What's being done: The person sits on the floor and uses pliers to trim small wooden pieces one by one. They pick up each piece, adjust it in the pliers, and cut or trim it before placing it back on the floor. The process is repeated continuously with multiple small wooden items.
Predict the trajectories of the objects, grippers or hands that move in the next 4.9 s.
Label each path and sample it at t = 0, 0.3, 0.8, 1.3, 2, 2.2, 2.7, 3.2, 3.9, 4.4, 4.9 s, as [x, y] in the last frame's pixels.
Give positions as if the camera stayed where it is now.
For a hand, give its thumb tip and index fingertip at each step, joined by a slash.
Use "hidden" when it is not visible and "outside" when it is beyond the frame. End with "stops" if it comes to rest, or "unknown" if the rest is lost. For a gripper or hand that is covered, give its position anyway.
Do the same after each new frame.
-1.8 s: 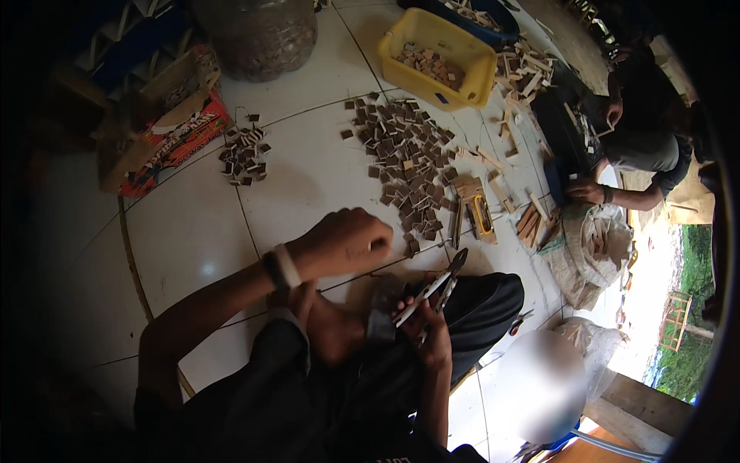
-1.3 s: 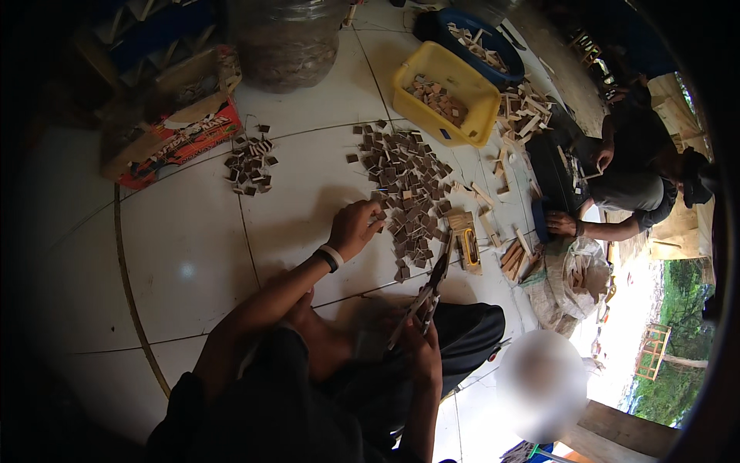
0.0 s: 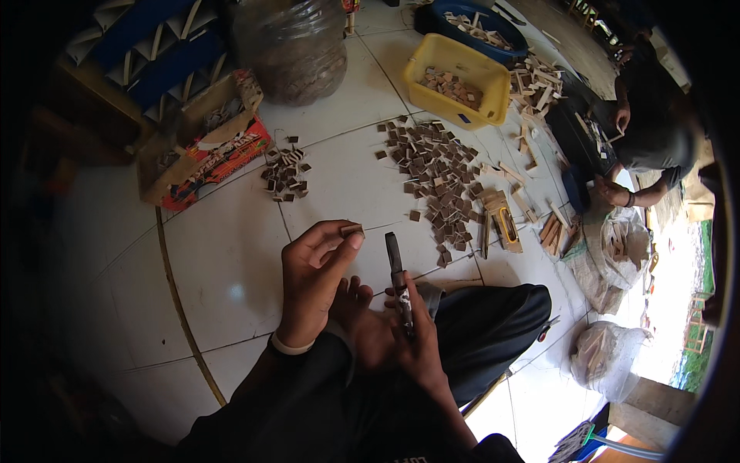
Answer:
metal pliers with white-wrapped handles: [400, 282] [390, 270] [385, 270] [380, 272] [365, 259] [369, 249] [382, 257] [378, 260] [377, 263] [376, 264] [388, 262]
small brown wooden square with wire: [351, 229] [345, 223] [343, 222] [344, 223] [329, 220] [322, 210] [322, 218] [325, 228] [326, 231] [327, 231] [348, 206]
left hand: [359, 235]/[357, 228] [351, 227]/[354, 227] [349, 228]/[349, 226] [348, 229]/[351, 228] [329, 220]/[330, 228] [321, 210]/[319, 220] [315, 213]/[318, 224] [323, 216]/[321, 229] [322, 221]/[315, 233] [321, 221]/[317, 234] [351, 212]/[350, 199]
right hand: [393, 321]/[407, 274] [387, 305]/[396, 259] [380, 307]/[388, 261] [379, 309]/[388, 262] [384, 295]/[371, 248] [385, 288]/[382, 241] [407, 296]/[389, 246] [408, 296]/[384, 248] [406, 297]/[383, 250] [405, 298]/[382, 250] [391, 303]/[395, 251]

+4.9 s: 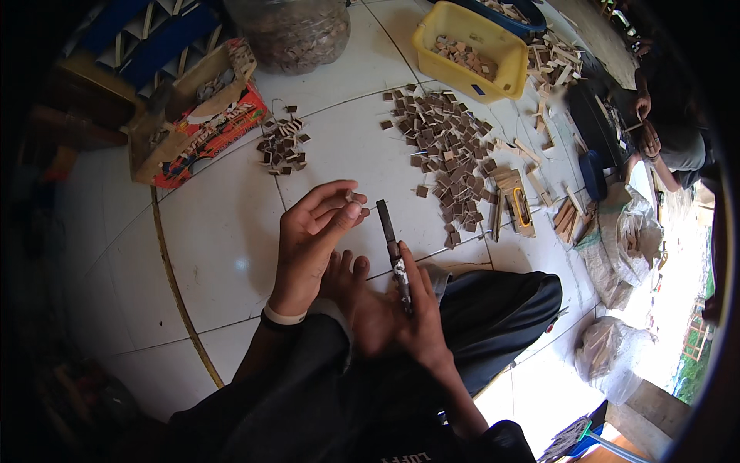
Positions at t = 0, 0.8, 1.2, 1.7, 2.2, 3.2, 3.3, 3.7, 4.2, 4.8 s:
metal pliers with white-wrapped handles: [395, 255] [392, 265] [393, 267] [395, 266] [388, 277] [401, 278] [403, 277] [402, 271] [403, 272] [413, 278]
small brown wooden square with wire: [351, 197] [351, 201] [351, 202] [351, 202] [341, 211] [362, 206] [370, 213] [380, 219] [383, 221] [398, 236]
left hand: [355, 203]/[354, 186] [353, 204]/[357, 194] [355, 206]/[358, 196] [353, 206]/[357, 195] [368, 220]/[375, 203] [356, 213]/[362, 199] [366, 220]/[373, 203] [376, 225]/[382, 211] [375, 229]/[383, 212] [390, 242]/[402, 226]
right hand: [396, 298]/[403, 244] [386, 301]/[399, 253] [387, 301]/[402, 253] [391, 301]/[405, 253] [378, 310]/[390, 262] [395, 325]/[395, 282] [398, 324]/[398, 281] [397, 323]/[398, 280] [397, 324]/[398, 279] [388, 308]/[393, 304]

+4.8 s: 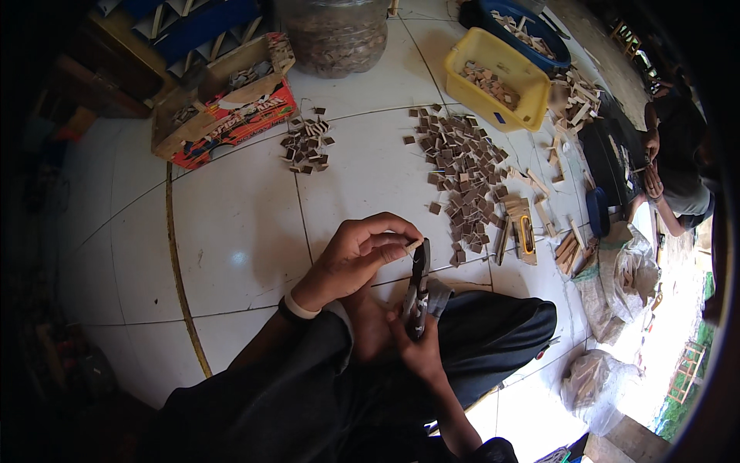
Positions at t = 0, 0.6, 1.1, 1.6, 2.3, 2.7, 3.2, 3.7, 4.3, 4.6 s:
metal pliers with white-wrapped handles: [417, 289] [412, 265] [473, 268] [469, 246] [424, 247] [422, 249] [420, 250] [410, 245] [449, 243] [418, 254]
small brown wooden square with wire: [413, 245] [374, 232] hidden hidden hidden hidden hidden hidden hidden hidden
small brown wooden square with wire: [435, 208] [435, 208] [435, 208] [420, 203] [398, 195] [403, 201] [400, 200] [388, 200] [388, 204] [387, 207]
left hand: [404, 250]/[417, 237] [366, 239]/[379, 225] [305, 205]/[308, 201] [428, 223]/[435, 209] [402, 200]/[402, 188] [404, 205]/[407, 196] [403, 206]/[405, 199] [393, 205]/[390, 197] [385, 202]/[386, 195] [383, 200]/[389, 196]
right hand: [390, 316]/[395, 313] [415, 295]/[427, 282] [453, 284]/[451, 279] [449, 267]/[448, 258] [412, 277]/[417, 265] [411, 279]/[419, 263] [410, 283]/[425, 249] [418, 280]/[425, 234] [446, 275]/[461, 231] [425, 287]/[425, 242]

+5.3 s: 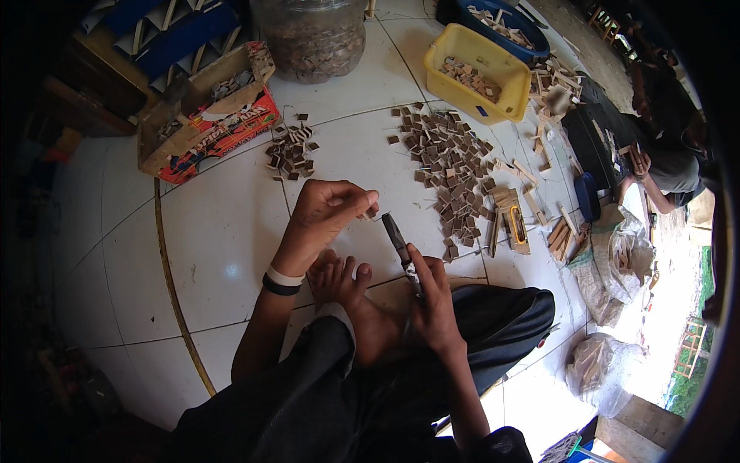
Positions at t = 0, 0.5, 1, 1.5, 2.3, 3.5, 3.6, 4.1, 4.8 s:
small brown wooden square with wire: [370, 212] [369, 217] [380, 209] [384, 207] [382, 199] stops
left hand: [371, 197]/[374, 208] [372, 202]/[372, 212] [383, 197]/[374, 209] [381, 199]/[388, 191] stops
right hand: [413, 290]/[409, 244] [404, 291]/[404, 248] [408, 292]/[409, 247] [410, 289]/[416, 246] [404, 286]/[413, 244] [407, 286]/[416, 246] [407, 284]/[416, 244] [400, 286]/[420, 243] [398, 286]/[417, 244]

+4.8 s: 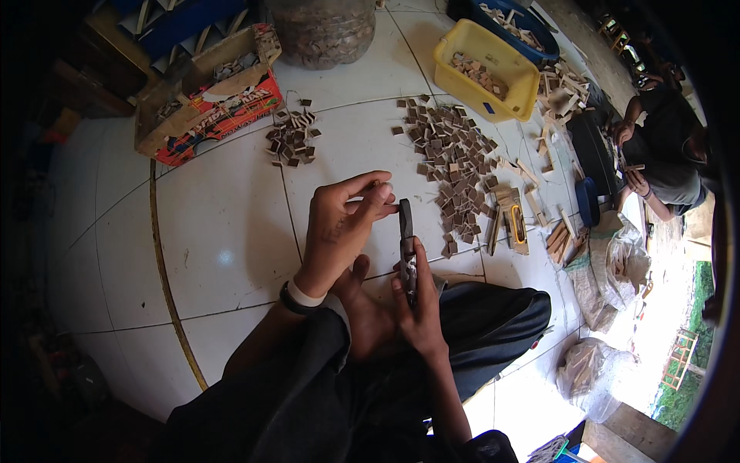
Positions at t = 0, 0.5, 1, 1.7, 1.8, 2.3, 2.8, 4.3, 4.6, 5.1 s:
metal pliers with white-wrapped handles: [408, 252] [409, 255] [406, 256] [403, 253] [402, 255] [399, 267] [399, 267] [404, 261] [404, 261] [439, 284]
small brown wooden square with wire: [384, 186] [385, 187] [384, 189] [375, 187] [376, 190] [377, 198] [381, 197] [395, 199] [399, 203] hidden
left hand: [389, 188]/[388, 178] [390, 189]/[391, 177] [387, 190]/[389, 184] [378, 188]/[379, 179] [382, 189]/[379, 172] [387, 209]/[395, 199] [389, 208]/[397, 200] [394, 210]/[401, 190] [395, 215]/[404, 195] [328, 179]/[321, 168]
right hand: [397, 280]/[418, 238] [397, 281]/[417, 239] [396, 284]/[413, 241] [396, 282]/[411, 238] [393, 284]/[409, 241] [388, 308]/[400, 254] [392, 309]/[400, 253] [391, 299]/[410, 250] [392, 299]/[411, 249] [428, 297]/[446, 270]

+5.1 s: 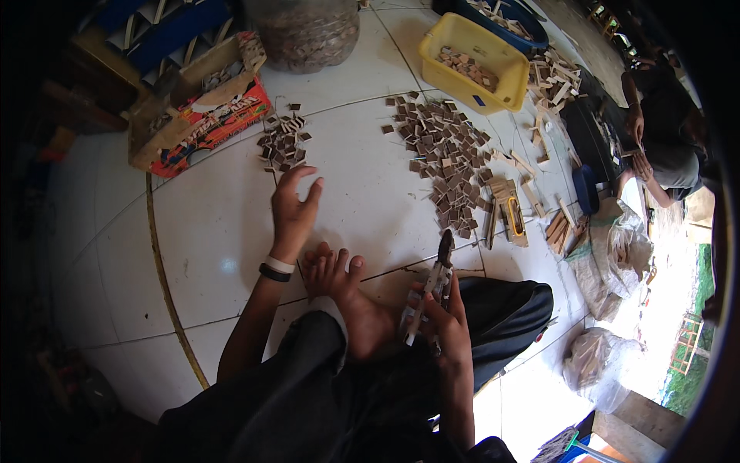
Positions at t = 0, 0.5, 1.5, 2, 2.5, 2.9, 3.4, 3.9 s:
metal pliers with white-wrapped handles: [437, 281] [449, 295] [470, 269] [434, 257] [419, 255] stops
small brown wooden square with wire: hidden hidden hidden [402, 195] [409, 200] [411, 206] [412, 205] [419, 196]
left hand: [320, 182]/[313, 171] [449, 262]/[457, 252] [416, 246]/[429, 233] [406, 199]/[409, 190] [406, 201]/[411, 196] [410, 202]/[414, 196] [410, 202]/[414, 196] [412, 206]/[420, 184]
right hand: [426, 295]/[444, 267] [435, 319]/[432, 300] [438, 308]/[441, 284] [413, 301]/[434, 270] [404, 301]/[429, 265] stops

